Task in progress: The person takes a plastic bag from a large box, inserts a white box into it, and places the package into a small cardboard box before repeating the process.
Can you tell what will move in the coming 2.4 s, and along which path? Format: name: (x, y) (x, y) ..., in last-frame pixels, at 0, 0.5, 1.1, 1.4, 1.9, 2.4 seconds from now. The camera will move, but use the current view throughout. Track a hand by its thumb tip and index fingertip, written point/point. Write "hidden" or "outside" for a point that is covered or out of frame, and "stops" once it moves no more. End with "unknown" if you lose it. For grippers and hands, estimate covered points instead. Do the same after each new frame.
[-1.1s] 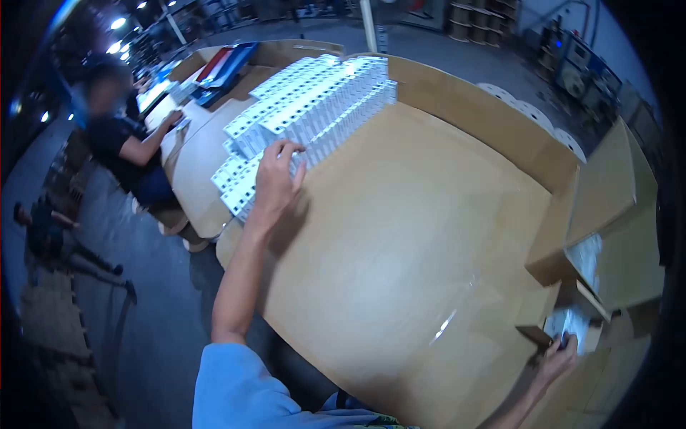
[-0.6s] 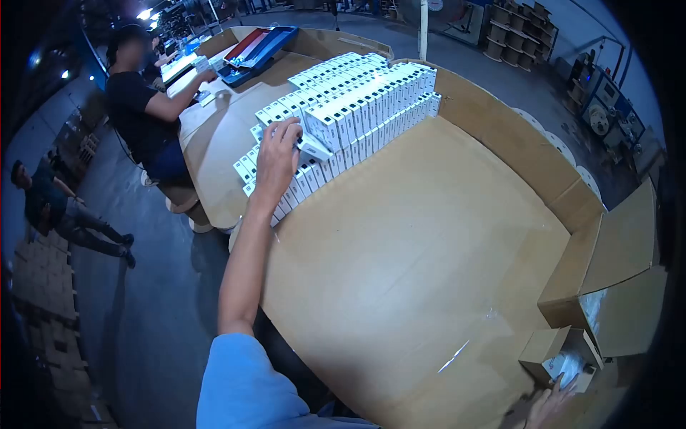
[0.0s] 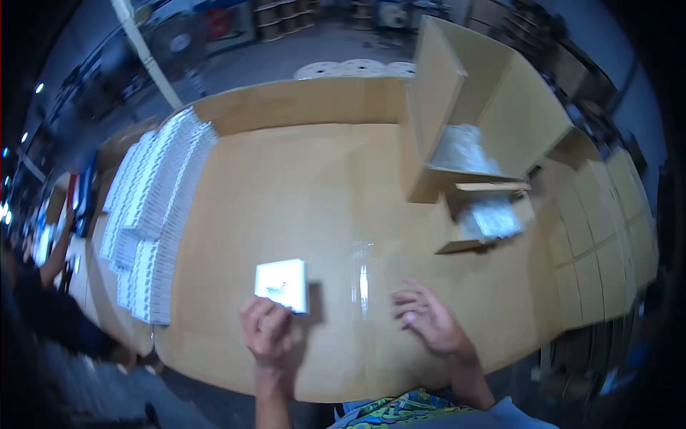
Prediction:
small flat white box: (282, 285) (476, 285) (525, 256) (527, 255) (560, 243) (484, 282)
clear plastic bag: hidden hidden (443, 156) (450, 134) (524, 168) (462, 292)
left hand: (284, 314)/(284, 310) (475, 269)/(487, 253) (456, 148)/(457, 141) (468, 113)/(466, 113) (528, 147)/(519, 157) (457, 272)/(457, 270)
right hand: (410, 316)/(408, 279) (476, 298)/(471, 290) (520, 278)/(519, 263) (523, 278)/(521, 264) (548, 273)/(552, 250) (480, 304)/(475, 301)

